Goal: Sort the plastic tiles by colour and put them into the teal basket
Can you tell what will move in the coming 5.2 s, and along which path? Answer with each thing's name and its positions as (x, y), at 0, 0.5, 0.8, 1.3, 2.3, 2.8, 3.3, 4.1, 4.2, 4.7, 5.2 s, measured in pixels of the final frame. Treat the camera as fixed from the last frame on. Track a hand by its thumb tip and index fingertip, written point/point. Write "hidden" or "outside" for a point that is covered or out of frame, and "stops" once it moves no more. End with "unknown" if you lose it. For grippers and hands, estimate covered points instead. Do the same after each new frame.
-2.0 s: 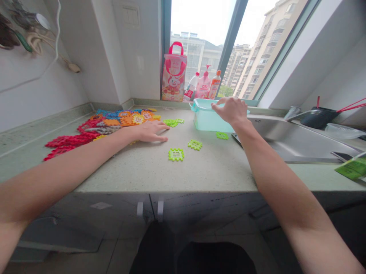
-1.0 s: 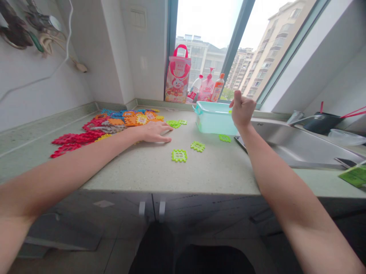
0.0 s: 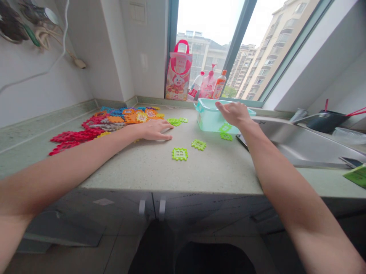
stack of green plastic tiles: (175, 122) (175, 122) (175, 122) (175, 122) (174, 130) (177, 132) stops
light green plastic tile: (183, 119) (183, 119) (183, 119) (182, 123) (180, 130) (183, 128) stops
left hand: (172, 139)/(174, 129) (173, 137)/(173, 129) (173, 136)/(173, 128) (174, 136)/(174, 129) (173, 134)/(173, 128) (177, 138)/(180, 130) (178, 140)/(184, 134) (178, 141)/(184, 135) (178, 141)/(184, 135) (177, 140)/(173, 131) (176, 141)/(176, 133)
right hand: (213, 103)/(224, 116) (209, 104)/(208, 105) (192, 115)/(186, 110) (175, 128)/(179, 116) (177, 136)/(174, 129) (194, 123)/(198, 125) (209, 135)/(217, 135) (191, 137)/(190, 134) (190, 134)/(189, 130) (183, 140)/(180, 135) (183, 133)/(180, 128)

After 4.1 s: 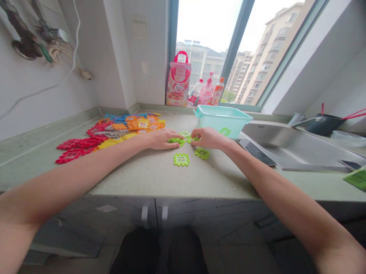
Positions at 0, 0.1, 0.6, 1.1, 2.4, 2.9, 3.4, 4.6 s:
stack of green plastic tiles: (180, 140) (180, 140) (178, 139) (178, 139) (181, 142) (184, 140) (184, 140) (186, 130)
left hand: (180, 146)/(185, 141) (180, 146)/(185, 141) (178, 146)/(175, 137) (177, 146)/(178, 138) (182, 152)/(181, 135) stops
right hand: (192, 142)/(192, 139) (191, 139)/(190, 136) (185, 146)/(182, 141) (185, 139)/(182, 134) (183, 147)/(181, 143) (187, 142)/(185, 138) (182, 147)/(185, 141) (184, 135)/(186, 130)

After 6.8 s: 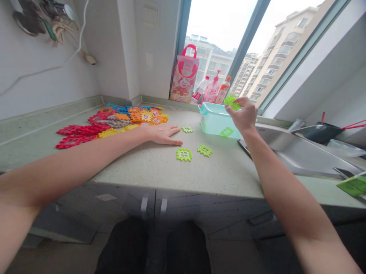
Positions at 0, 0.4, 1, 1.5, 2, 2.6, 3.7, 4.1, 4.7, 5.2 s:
stack of green plastic tiles: (232, 103) (227, 107) (227, 111) (224, 124) (218, 130) stops
green square window tile: (184, 155) (184, 155) (184, 155) (184, 155) (184, 155) (184, 155) (184, 155) (186, 133) (186, 124) (185, 128)
green toothed plastic tile: (205, 151) (205, 151) (205, 151) (205, 151) (205, 151) (205, 151) (187, 153) (186, 132) (187, 123) (186, 126)
right hand: (227, 106)/(232, 104) (222, 110)/(228, 108) (223, 111)/(225, 115) (223, 111)/(224, 117) (223, 111)/(224, 118) (197, 132)/(197, 135) (187, 162)/(181, 152) (185, 139)/(183, 130) (183, 125)/(185, 119) (182, 129)/(183, 125)

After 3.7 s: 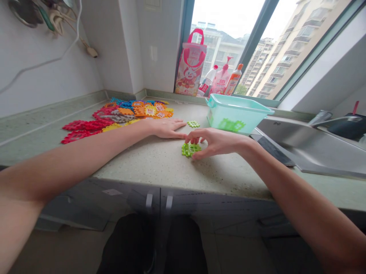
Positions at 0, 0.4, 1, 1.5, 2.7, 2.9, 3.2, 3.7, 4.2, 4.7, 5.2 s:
green square window tile: (189, 151) (192, 127) (192, 117) (191, 121) (193, 122) (194, 121) (193, 121) (193, 121) (192, 121) (246, 85) (240, 93)
green toothed plastic tile: (193, 148) (192, 126) (193, 117) (192, 121) (193, 121) (194, 120) (193, 121) (192, 121) (192, 120) (244, 86) (239, 94)
light green plastic tile: (193, 124) (193, 123) (192, 122) (190, 123) (192, 123) (193, 123) (193, 122) (192, 123) (192, 122) (244, 87) (239, 95)
right hand: (193, 158)/(187, 148) (191, 133)/(188, 123) (189, 119)/(190, 113) (188, 123)/(189, 119) (188, 124)/(189, 121) (187, 124)/(191, 120) (188, 124)/(190, 121) (187, 125)/(190, 123) (188, 121)/(190, 121) (231, 81)/(234, 77) (230, 88)/(233, 85)

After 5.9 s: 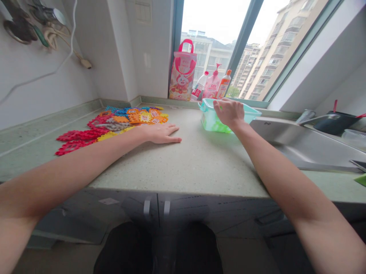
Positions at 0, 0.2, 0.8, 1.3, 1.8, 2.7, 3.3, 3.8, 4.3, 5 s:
green square window tile: (220, 108) (219, 122) (219, 122) hidden hidden hidden hidden hidden hidden hidden
left hand: (182, 141)/(178, 128) (182, 141)/(178, 128) (182, 141)/(178, 128) (182, 141)/(179, 129) (182, 141)/(178, 129) (182, 141)/(179, 129) (182, 141)/(179, 129) (181, 141)/(179, 129) (168, 120)/(167, 117) (158, 121)/(154, 116)
right hand: (214, 101)/(216, 111) (212, 101)/(217, 113) (211, 103)/(216, 114) (213, 103)/(216, 113) (212, 104)/(214, 113) (205, 112)/(207, 112) (206, 111)/(209, 113) (201, 113)/(198, 98) (188, 127)/(181, 123) (189, 128)/(182, 125)

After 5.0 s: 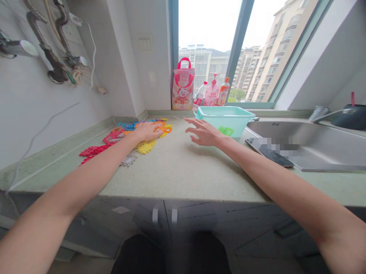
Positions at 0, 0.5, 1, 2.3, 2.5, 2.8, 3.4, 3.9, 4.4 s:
yellow plastic tile: (145, 148) (145, 148) (145, 148) (158, 159) (159, 156) (165, 154) (168, 151) stops
left hand: (163, 132)/(160, 127) (149, 117)/(147, 112) (126, 151)/(126, 150) (149, 131)/(153, 130) (149, 136)/(150, 134) (147, 132)/(149, 133) (153, 136)/(162, 134) (155, 138)/(161, 138) (157, 140)/(157, 137)
right hand: (192, 136)/(185, 134) (190, 138)/(185, 135) (188, 138)/(183, 137) (157, 166)/(153, 146) (158, 166)/(155, 151) (165, 160)/(163, 148) (169, 157)/(167, 144) (173, 157)/(168, 146) (173, 157)/(168, 145)

